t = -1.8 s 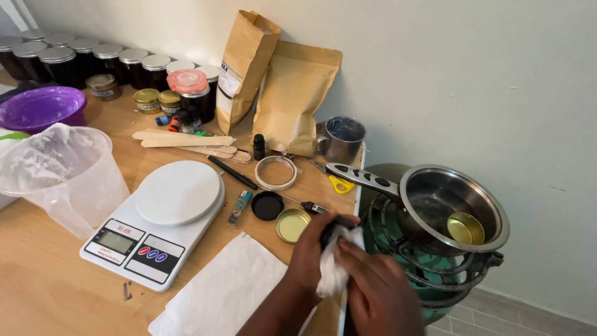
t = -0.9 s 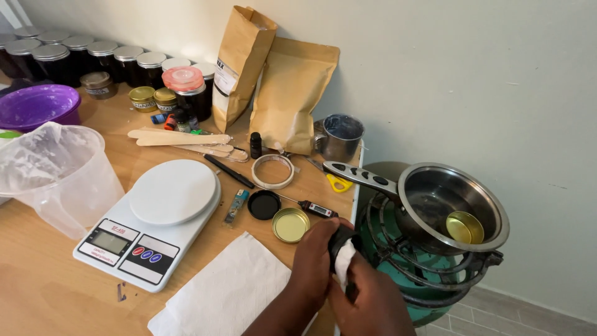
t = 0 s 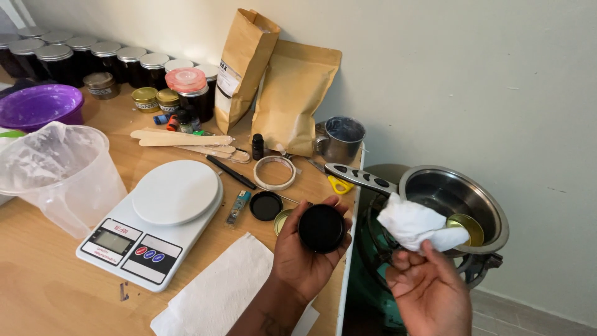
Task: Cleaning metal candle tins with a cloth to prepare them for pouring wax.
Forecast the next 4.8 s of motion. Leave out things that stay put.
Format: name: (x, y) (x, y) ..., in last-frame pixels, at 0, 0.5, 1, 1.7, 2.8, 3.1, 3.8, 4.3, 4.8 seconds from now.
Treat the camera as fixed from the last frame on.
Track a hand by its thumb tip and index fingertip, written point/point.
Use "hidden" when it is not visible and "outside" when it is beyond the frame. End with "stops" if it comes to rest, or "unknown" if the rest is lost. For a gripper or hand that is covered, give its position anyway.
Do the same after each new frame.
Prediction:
black metal tin: (322, 229) (320, 212) (365, 228) (425, 206) hidden hidden hidden hidden hidden
crumpled white tissue: (416, 225) (273, 257) (273, 257) (273, 257) (290, 243) (255, 267) stops
gold tin lid: (283, 222) (283, 222) (283, 222) (283, 222) (283, 222) (288, 232) (441, 179) (421, 190) hidden
left hand: (305, 201)/(335, 199) (282, 203)/(311, 183) (318, 211)/(355, 206) (315, 210)/(365, 212) (294, 245)/(276, 234) (269, 250)/(272, 247) (293, 219)/(282, 216) (298, 220)/(287, 218) (276, 219)/(284, 222)
right hand: (426, 244)/(422, 231) (353, 256)/(346, 244) (388, 241)/(382, 232) (424, 196)/(420, 197) (305, 214)/(315, 228) (312, 222)/(310, 233) (457, 170)/(463, 172) (432, 183)/(428, 181) (423, 180)/(412, 172)

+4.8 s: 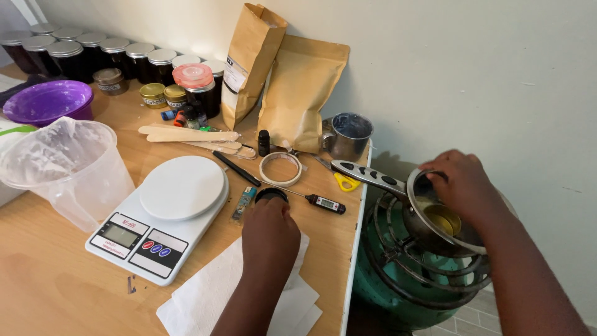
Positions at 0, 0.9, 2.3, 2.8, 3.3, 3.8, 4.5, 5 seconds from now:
black tin lid: (271, 196) (314, 183) hidden hidden hidden hidden hidden hidden
gold metal tin: (442, 220) (442, 220) (442, 220) (440, 195) (430, 191) (431, 203) (426, 198) (436, 199)
left hand: (281, 215)/(289, 218) (304, 207)/(318, 202) (329, 207)/(331, 206) (327, 208)/(330, 205) (328, 207)/(332, 207) (330, 208)/(333, 206) (329, 208)/(334, 208) (309, 208)/(310, 201)
right hand: (431, 177)/(420, 169) (338, 188)/(338, 177) (440, 226)/(434, 232) (455, 186)/(451, 186) (451, 199)/(437, 207) (445, 192)/(442, 196) (441, 203)/(437, 207) (467, 187)/(472, 184)

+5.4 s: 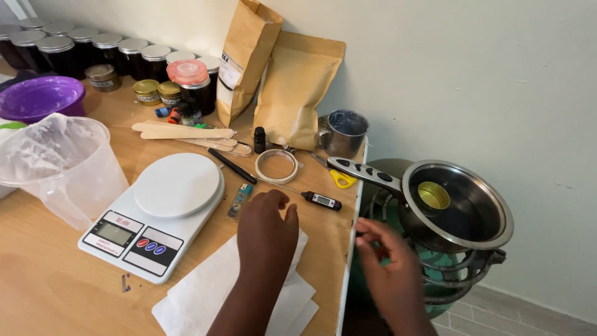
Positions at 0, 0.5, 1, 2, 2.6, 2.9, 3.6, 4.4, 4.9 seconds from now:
crumpled white tissue: (299, 245) (315, 238) (340, 232) (356, 243) (355, 231) (366, 232) (373, 227) (354, 238) (354, 246)
left hand: (292, 207)/(288, 205) (301, 212)/(297, 216) (336, 220)/(329, 209) (326, 208)/(334, 210) (324, 203)/(340, 205) (350, 232)/(345, 215) (354, 228)/(352, 211) (327, 203)/(374, 221) (350, 216)/(366, 220)
right hand: (359, 242)/(359, 221) (329, 258)/(337, 235) (356, 244)/(353, 240) (395, 237)/(391, 234) (399, 229)/(374, 224) (398, 233)/(392, 225) (461, 240)/(402, 214) (376, 273)/(337, 235) (405, 258)/(396, 242)

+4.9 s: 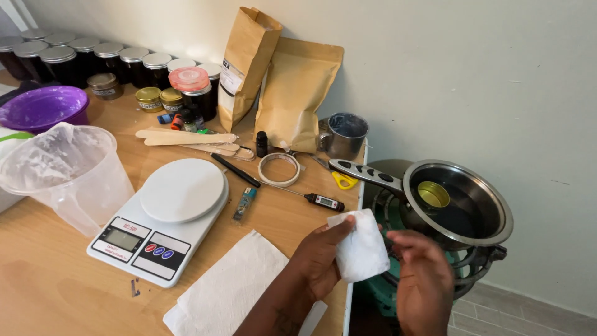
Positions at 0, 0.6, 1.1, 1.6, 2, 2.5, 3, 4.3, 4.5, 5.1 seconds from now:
crumpled white tissue: (359, 245) (371, 256) (367, 246) (370, 238) (376, 245) (396, 242) (364, 243) (336, 219) (314, 185) (305, 156)
left hand: (355, 216)/(369, 220) (358, 255)/(368, 241) (361, 251)/(356, 233) (363, 230)/(368, 225) (369, 244)/(358, 240) (316, 198)/(375, 221) (304, 204)/(371, 215) (349, 222)/(335, 214) (321, 187)/(319, 184) (291, 139)/(301, 126)
right hand: (409, 255)/(400, 240) (387, 257)/(378, 242) (407, 254)/(391, 237) (371, 244)/(378, 221) (372, 245)/(370, 230) (404, 237)/(383, 229) (372, 261)/(368, 227) (353, 226)/(360, 225) (330, 236)/(338, 221) (304, 273)/(303, 266)

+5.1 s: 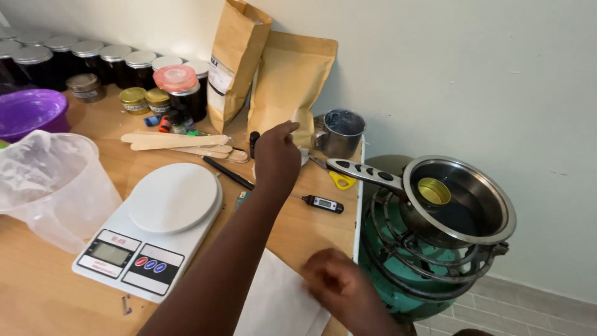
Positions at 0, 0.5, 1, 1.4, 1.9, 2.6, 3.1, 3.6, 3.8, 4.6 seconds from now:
smooth white paper napkin: hidden (306, 326) (370, 229) (397, 217) (329, 240) (334, 216) (348, 184) (342, 215) (345, 201) (374, 212)
left hand: (286, 140)/(296, 125) (310, 202)/(322, 222) (222, 185)/(253, 181) (301, 328)/(273, 275) (310, 216)/(334, 208) (306, 227)/(298, 204) (291, 208)/(333, 188) (277, 214)/(306, 211) (279, 210)/(311, 204) (316, 205)/(370, 200)
right hand: (305, 282)/(303, 273) (298, 329)/(295, 334) (429, 239)/(424, 234) (454, 237)/(445, 236) (383, 297)/(362, 286) (307, 250)/(289, 240) (315, 206)/(313, 214) (305, 238)/(294, 227) (308, 230)/(298, 212) (341, 248)/(337, 216)

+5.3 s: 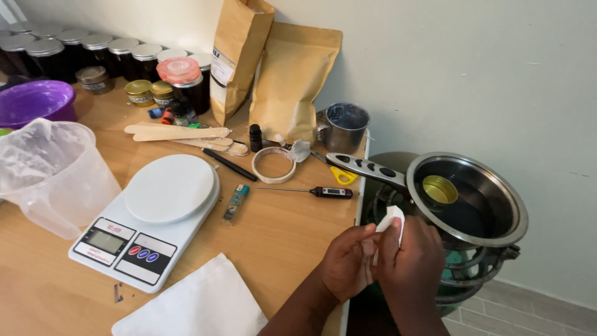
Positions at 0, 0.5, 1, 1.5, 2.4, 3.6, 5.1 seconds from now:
smooth white paper napkin: (387, 227) (392, 241) (411, 213) (408, 236) (401, 218) (371, 232) (390, 257)
left hand: (372, 225)/(402, 239) (361, 226)/(411, 266) (320, 196)/(403, 200) (385, 224)/(427, 242) (332, 196)/(386, 211) (407, 257)/(372, 273) (304, 201)/(383, 204)
right hand: (397, 223)/(397, 243) (406, 237)/(417, 269) (447, 218)/(400, 187) (437, 221)/(419, 258) (395, 235)/(401, 202) (388, 219)/(384, 258) (413, 217)/(385, 206)

